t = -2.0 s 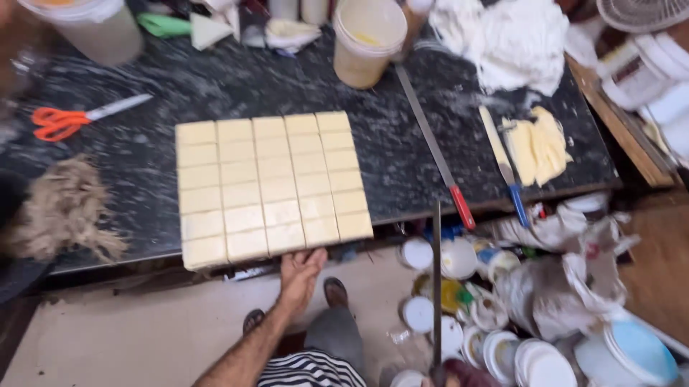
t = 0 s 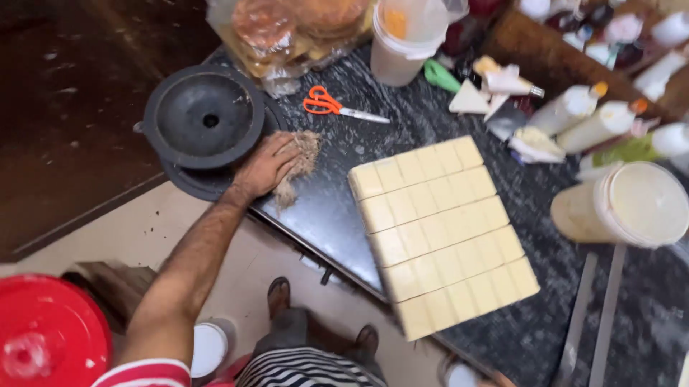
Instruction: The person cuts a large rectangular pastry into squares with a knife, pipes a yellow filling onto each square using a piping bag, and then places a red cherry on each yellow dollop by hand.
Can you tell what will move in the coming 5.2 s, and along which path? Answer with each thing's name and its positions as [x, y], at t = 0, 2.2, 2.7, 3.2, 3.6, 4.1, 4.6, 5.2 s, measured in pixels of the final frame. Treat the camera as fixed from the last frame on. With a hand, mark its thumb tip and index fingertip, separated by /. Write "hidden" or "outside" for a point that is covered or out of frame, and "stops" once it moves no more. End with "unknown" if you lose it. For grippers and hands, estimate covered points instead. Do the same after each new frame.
brown jute fibre wad: [293, 163] [301, 184] stops
piping bag of yellow filling: [504, 77] [576, 162] [478, 355] [581, 383] [584, 313] [588, 310] [594, 332] [595, 346]
right hand: [474, 348]/[458, 354] [630, 41]/[648, 30] [591, 251]/[590, 228] [645, 246]/[625, 229] [607, 187]/[600, 192] [594, 176]/[591, 182] [582, 174]/[570, 186] [593, 187]/[585, 191]

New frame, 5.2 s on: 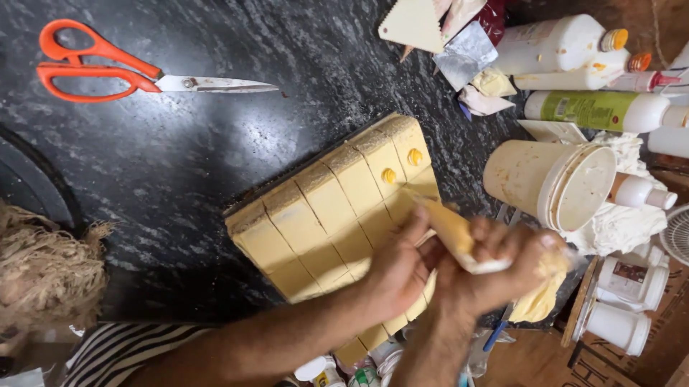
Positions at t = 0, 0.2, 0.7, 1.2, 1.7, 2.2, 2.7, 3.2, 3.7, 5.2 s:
piping bag of yellow filling: [474, 241] [477, 257] [470, 249] [457, 266] [469, 282] [468, 280] [461, 297] [457, 312] [440, 311] [405, 250]
left hand: [412, 210]/[441, 209] [425, 226]/[449, 232] [420, 224]/[440, 226] [405, 241]/[430, 244] [415, 248]/[438, 249] [422, 251]/[443, 255] [411, 266]/[433, 266] [408, 274]/[432, 280] [393, 279]/[415, 282] [358, 225]/[385, 225]
right hand: [548, 236]/[533, 231] [546, 255]/[525, 262] [536, 247]/[522, 251] [518, 262]/[507, 267] [533, 283]/[512, 292] [529, 277]/[521, 283] [514, 290]/[502, 301] [513, 307]/[499, 313] [498, 305]/[491, 309] [468, 234]/[451, 252]

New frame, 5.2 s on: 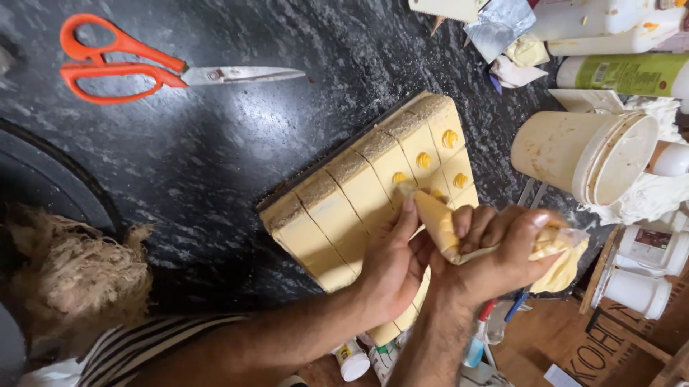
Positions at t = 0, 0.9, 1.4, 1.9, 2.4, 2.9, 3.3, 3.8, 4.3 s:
piping bag of yellow filling: [463, 231] [467, 276] [472, 288] [439, 255] [445, 276] [419, 271] [444, 284] [442, 306] [443, 320]
left hand: [408, 204]/[437, 203] [411, 239]/[438, 239] [413, 252]/[441, 250] [378, 232]/[404, 226] [380, 239]/[407, 232] [355, 250]/[382, 243] [391, 257]/[415, 259] [383, 273]/[408, 272] [386, 289]/[409, 286]
right hand: [540, 215]/[518, 235] [531, 262]/[526, 274] [532, 281]/[527, 290] [501, 244]/[484, 249] [498, 263]/[486, 276] [466, 259]/[463, 259] [494, 270]/[499, 274] [487, 296]/[479, 306] [478, 315]/[479, 325]

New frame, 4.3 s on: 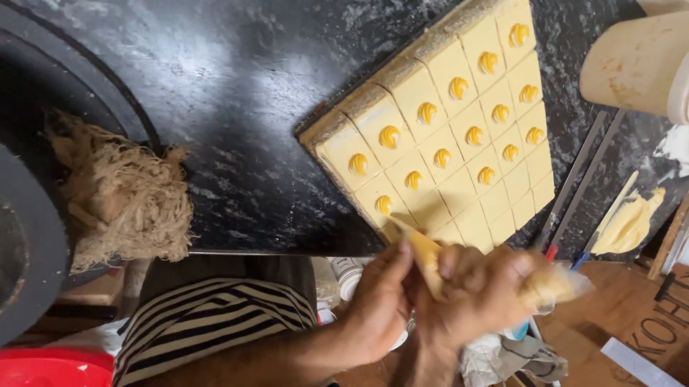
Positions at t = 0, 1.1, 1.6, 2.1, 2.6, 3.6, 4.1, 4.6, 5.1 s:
piping bag of yellow filling: [468, 271] [589, 221] [578, 237] [570, 261] [560, 261] [496, 255] [496, 287] [468, 279] [469, 301]
left hand: [403, 246]/[428, 243] [529, 207]/[550, 212] [513, 225]/[537, 233] [509, 246]/[532, 250] [498, 248]/[522, 255] [431, 250]/[452, 246] [427, 271]/[446, 273] [410, 273]/[430, 272] [412, 289]/[430, 289]
right hand: [507, 257]/[509, 269] [638, 209]/[640, 215] [612, 221]/[613, 228] [604, 247]/[605, 254] [582, 245]/[592, 251] [519, 238]/[524, 239] [513, 272]/[519, 274] [490, 264]/[495, 270] [487, 287]/[503, 284]

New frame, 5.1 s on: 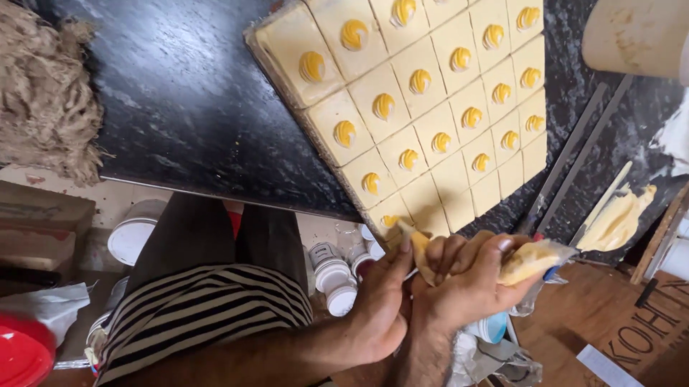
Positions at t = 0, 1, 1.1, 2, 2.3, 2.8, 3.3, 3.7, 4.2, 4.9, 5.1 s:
piping bag of yellow filling: [474, 258] [557, 227] [558, 223] [529, 246] [603, 352] [653, 311] [650, 280] [633, 270] [686, 217] [654, 163] [669, 179]
left hand: [403, 245]/[425, 247] [480, 225]/[505, 239] [480, 224]/[506, 236] [459, 245]/[485, 260] [539, 289]/[546, 296] [587, 262]/[592, 269] [578, 242]/[591, 250] [578, 236]/[588, 240] [607, 199]/[624, 206] [570, 170]/[595, 174] [574, 178]/[602, 185]
right hand: [499, 237]/[522, 233] [586, 214]/[557, 236] [579, 206]/[559, 230] [541, 230]/[544, 244] outside outside outside outside outside outside/[665, 158] outside/[681, 161]

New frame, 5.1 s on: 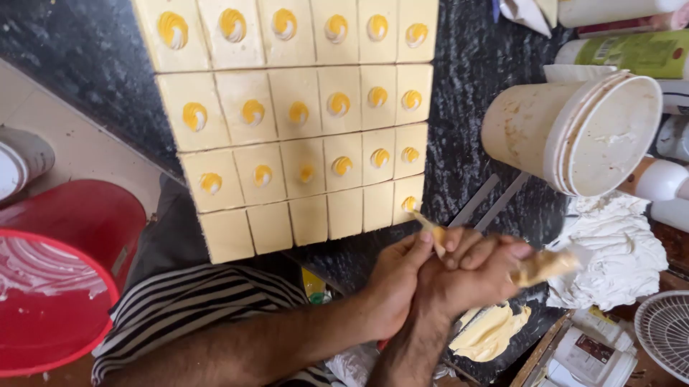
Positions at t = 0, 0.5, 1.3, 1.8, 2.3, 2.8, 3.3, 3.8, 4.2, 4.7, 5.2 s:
yellow pastry slab cut into squares on its board: [307, 51] [307, 51] [307, 51] [307, 51] [307, 51] [307, 51] [307, 51] [307, 51] [307, 51] [192, 49] [217, 20]
piping bag of yellow filling: [490, 254] [454, 233] [411, 248] [374, 227] [335, 221] [326, 232] [308, 212] [330, 248] [421, 238] [468, 204] [468, 204]
left hand: [421, 232]/[441, 246] [385, 227]/[408, 236] [341, 234]/[362, 247] [296, 221]/[317, 232] [257, 216]/[282, 223] [245, 217]/[263, 230] [222, 206]/[255, 214] [241, 234]/[276, 245] [147, 254]/[165, 241] [100, 253]/[116, 195] [107, 223]/[82, 128]
right hand: [514, 239]/[499, 236] [474, 223]/[452, 229] [424, 227]/[398, 239] [363, 208]/[341, 214] [317, 199]/[299, 207] [291, 211]/[286, 220] [262, 181]/[257, 195] [291, 224]/[283, 235] [404, 238]/[420, 243] [341, 195]/[357, 160] [336, 234]/[362, 210]

